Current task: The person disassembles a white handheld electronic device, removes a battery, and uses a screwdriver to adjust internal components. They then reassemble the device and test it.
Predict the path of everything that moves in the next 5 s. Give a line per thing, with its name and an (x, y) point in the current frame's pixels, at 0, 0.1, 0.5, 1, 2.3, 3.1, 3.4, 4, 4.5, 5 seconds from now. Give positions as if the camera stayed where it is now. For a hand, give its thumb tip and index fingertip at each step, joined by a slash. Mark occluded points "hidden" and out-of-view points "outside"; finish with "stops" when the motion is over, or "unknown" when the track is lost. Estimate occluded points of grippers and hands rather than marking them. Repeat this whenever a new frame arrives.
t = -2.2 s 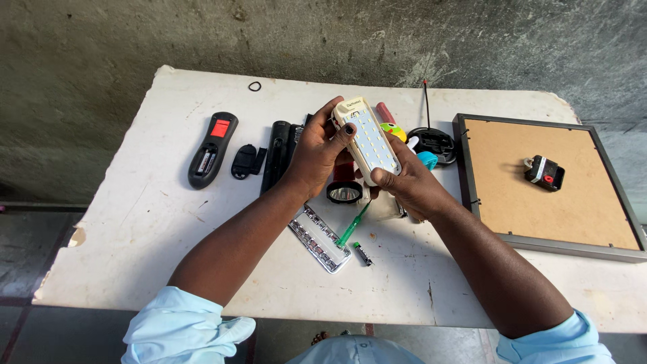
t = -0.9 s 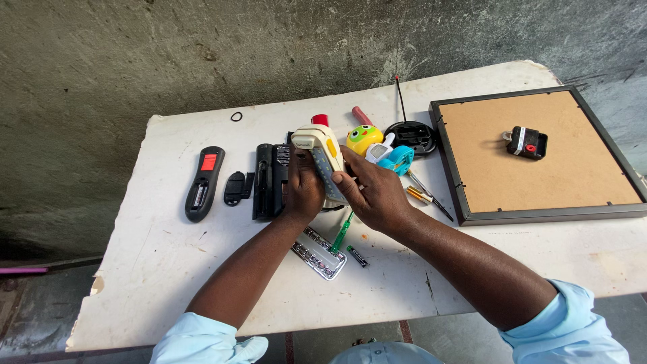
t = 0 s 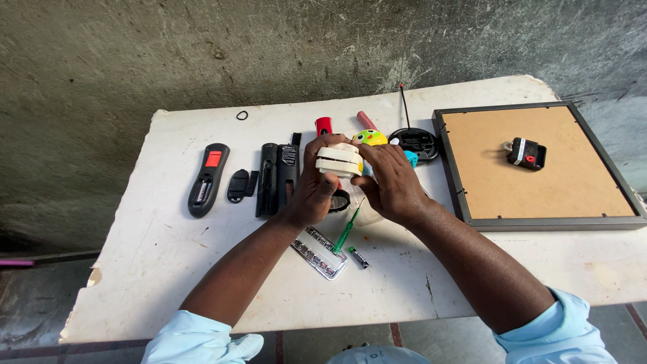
white LED emergency lamp: (340, 162) (341, 162) (354, 184) (351, 174) (319, 161) (326, 162) (328, 162) (334, 156) stops
left hand: (329, 179)/(336, 137) (332, 181)/(339, 142) (356, 205)/(350, 163) (352, 191)/(346, 157) (290, 137)/(296, 133) (294, 135)/(316, 121) (328, 169)/(322, 123) (330, 167)/(332, 135) (333, 170)/(327, 135) (328, 164)/(327, 132)
right hand: (350, 181)/(356, 145) (351, 182)/(355, 144) (367, 195)/(358, 156) (366, 184)/(355, 150) (337, 205)/(325, 171) (341, 203)/(333, 168) (340, 204)/(335, 163) (343, 192)/(347, 157) (343, 197)/(349, 150) (346, 190)/(348, 149)

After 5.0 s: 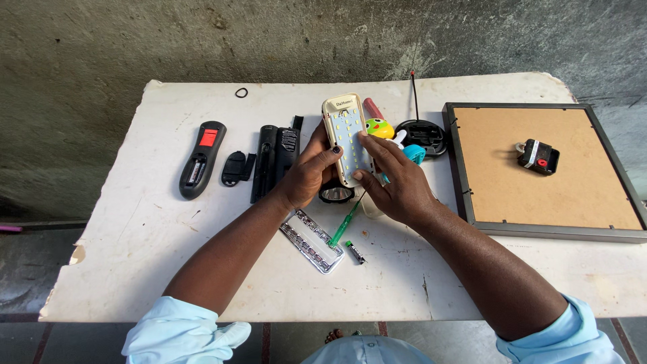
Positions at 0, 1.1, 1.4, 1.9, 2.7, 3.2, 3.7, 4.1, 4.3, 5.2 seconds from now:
white LED emergency lamp: (349, 141) (338, 135) (340, 140) (337, 130) (312, 125) (312, 124) (306, 138) (309, 144) (306, 146) (311, 149)
silver lamp reflector plate: (311, 241) (311, 241) (311, 241) (311, 241) (296, 249) (301, 236) (308, 220) (334, 171) (346, 157) (347, 149)
green screwdriver: (346, 222) (346, 222) (346, 222) (346, 222) (328, 249) hidden hidden hidden (386, 217) (386, 217)
left hand: (339, 149)/(339, 115) (322, 144)/(324, 117) (325, 149)/(325, 118) (326, 146)/(321, 110) (304, 134)/(295, 105) (301, 136)/(294, 104) (297, 149)/(292, 118) (299, 149)/(297, 122) (294, 149)/(297, 124) (293, 145)/(297, 126)
right hand: (354, 177)/(361, 134) (376, 153)/(363, 136) (364, 164)/(357, 132) (375, 156)/(363, 135) (311, 261)/(316, 218) (316, 247)/(328, 215) (339, 230)/(339, 194) (358, 183)/(374, 145) (367, 170)/(384, 138) (375, 167)/(386, 140)

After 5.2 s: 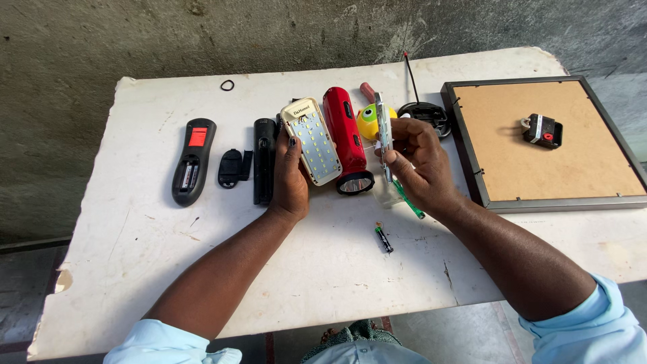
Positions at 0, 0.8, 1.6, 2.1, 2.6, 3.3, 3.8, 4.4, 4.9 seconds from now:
silver lamp reflector plate: (384, 136) (372, 126) (346, 156) (336, 156) (324, 157) (324, 155) (325, 153) (331, 152) (326, 151)
left hand: (294, 139)/(293, 119) (302, 146)/(302, 119) (303, 150)/(301, 118) (309, 152)/(301, 119) (300, 147)/(291, 116) (295, 143)/(296, 116) (297, 147)/(296, 115) (307, 153)/(299, 116) (307, 151)/(308, 116)
right hand: (388, 155)/(394, 126) (373, 133)/(383, 108) (348, 180)/(354, 146) (339, 183)/(340, 151) (333, 207)/(327, 151) (336, 209)/(319, 172) stops

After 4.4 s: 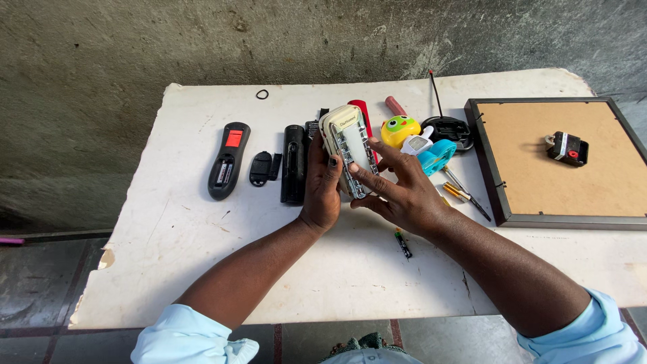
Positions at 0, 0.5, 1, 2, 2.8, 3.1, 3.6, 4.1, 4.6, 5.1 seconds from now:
white LED emergency lamp: (347, 150) (347, 149) (341, 152) (336, 149) (357, 136) (357, 135) (355, 141) (358, 142) (377, 148) (388, 161)
silver lamp reflector plate: (357, 157) (353, 155) (343, 156) (335, 154) (359, 140) (359, 138) (359, 142) (363, 142) (379, 136) (390, 149)
left hand: (334, 157)/(328, 123) (334, 155)/(336, 124) (317, 148)/(335, 129) (332, 159)/(328, 123) (355, 166)/(336, 118) (358, 163)/(334, 119) (328, 146)/(329, 126) (332, 143)/(334, 128) (347, 159)/(331, 115) (361, 188)/(355, 155)
right hand: (356, 209)/(347, 172) (353, 208)/(345, 172) (356, 200)/(358, 153) (360, 199)/(360, 152) (393, 160)/(376, 145) (396, 156)/(375, 143) (380, 169)/(372, 144) (387, 161)/(376, 144) (413, 147)/(386, 155) (420, 134)/(400, 143)

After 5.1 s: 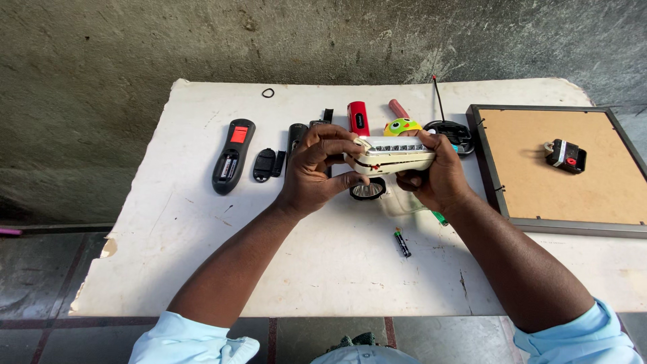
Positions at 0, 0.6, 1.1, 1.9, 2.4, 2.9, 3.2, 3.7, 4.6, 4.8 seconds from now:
white LED emergency lamp: (392, 159) (391, 168) (382, 162) (382, 162) (382, 163) (396, 150) (379, 156) (362, 149) (352, 161) (349, 159)
silver lamp reflector plate: (394, 147) (397, 155) (393, 145) (390, 147) (386, 149) (400, 145) (383, 150) (365, 152) (353, 165) (350, 163)
left hand: (365, 183)/(361, 151) (381, 200)/(390, 167) (377, 194)/(372, 166) (378, 192)/(377, 165) (377, 198)/(373, 177) (377, 193)/(371, 138) (368, 176)/(358, 132) (338, 158)/(332, 117) (354, 156)/(345, 130) (346, 149)/(338, 123)
right hand: (423, 134)/(403, 142) (428, 128)/(397, 139) (376, 195)/(385, 162) (379, 188)/(387, 161) (384, 176)/(388, 151) (397, 165)/(399, 165) (374, 176)/(371, 166) (368, 196)/(387, 136) (377, 178)/(373, 157) (376, 183)/(371, 153)

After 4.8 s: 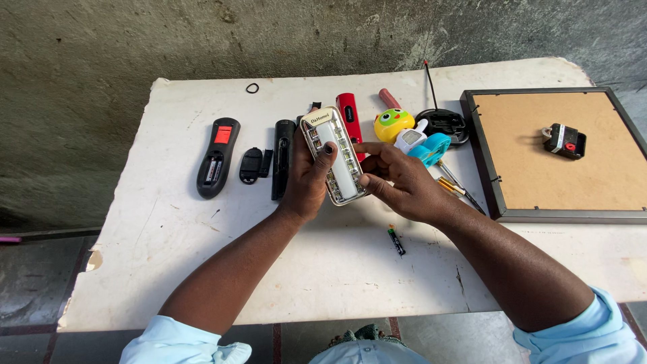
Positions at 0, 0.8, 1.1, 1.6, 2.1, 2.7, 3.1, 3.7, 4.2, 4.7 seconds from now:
white LED emergency lamp: (334, 156) (330, 155) (326, 144) (323, 130) (332, 139) (329, 143) (330, 142) (335, 146) stops
silver lamp reflector plate: (336, 160) (331, 159) (328, 148) (326, 135) (335, 143) (331, 148) (332, 147) (338, 151) stops
clear plastic lamp cover: hidden (394, 183) (391, 183) (393, 171) (390, 109) (353, 139) (348, 141) (337, 144) stops
left hand: (330, 146)/(322, 118) (323, 143)/(316, 108) (319, 131)/(309, 103) (318, 118)/(308, 98) (328, 129)/(314, 99) (325, 139)/(313, 104) (321, 143)/(304, 108) (317, 148)/(303, 110) (334, 157)/(306, 114) (345, 151)/(302, 109)
right hand: (361, 181)/(357, 149) (389, 176)/(396, 169) (385, 189)/(388, 168) (389, 186)/(383, 164) (417, 120)/(405, 101) (371, 170)/(371, 151) (352, 192)/(369, 145) (350, 196)/(361, 139) (351, 193)/(361, 138) (351, 198)/(353, 146)

